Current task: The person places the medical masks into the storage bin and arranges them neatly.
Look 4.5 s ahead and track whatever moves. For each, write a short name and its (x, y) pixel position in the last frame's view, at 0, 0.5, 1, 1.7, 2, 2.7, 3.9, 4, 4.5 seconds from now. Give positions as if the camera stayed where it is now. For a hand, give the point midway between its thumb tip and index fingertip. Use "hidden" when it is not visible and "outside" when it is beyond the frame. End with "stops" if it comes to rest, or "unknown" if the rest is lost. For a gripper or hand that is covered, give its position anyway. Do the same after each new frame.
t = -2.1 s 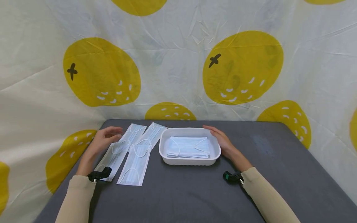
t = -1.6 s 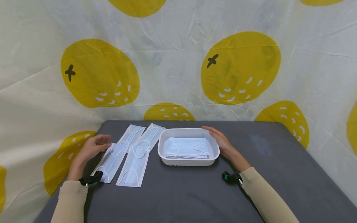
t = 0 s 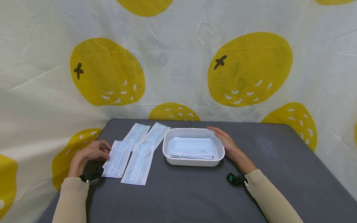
light blue medical mask: (118, 159) (117, 157) (117, 157) (114, 152) (115, 147) (121, 141) (137, 133) (139, 133) (154, 131)
left hand: (112, 154) (115, 151) (120, 152) (117, 149) (118, 145) (123, 139) (138, 130) (140, 130) (156, 129)

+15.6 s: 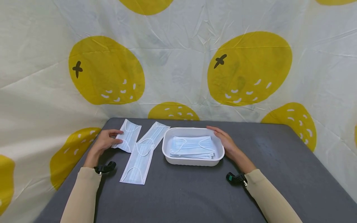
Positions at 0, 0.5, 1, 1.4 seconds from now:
light blue medical mask: (127, 136) (125, 129) (126, 125) (129, 123)
left hand: (125, 138) (123, 132) (123, 128) (126, 127)

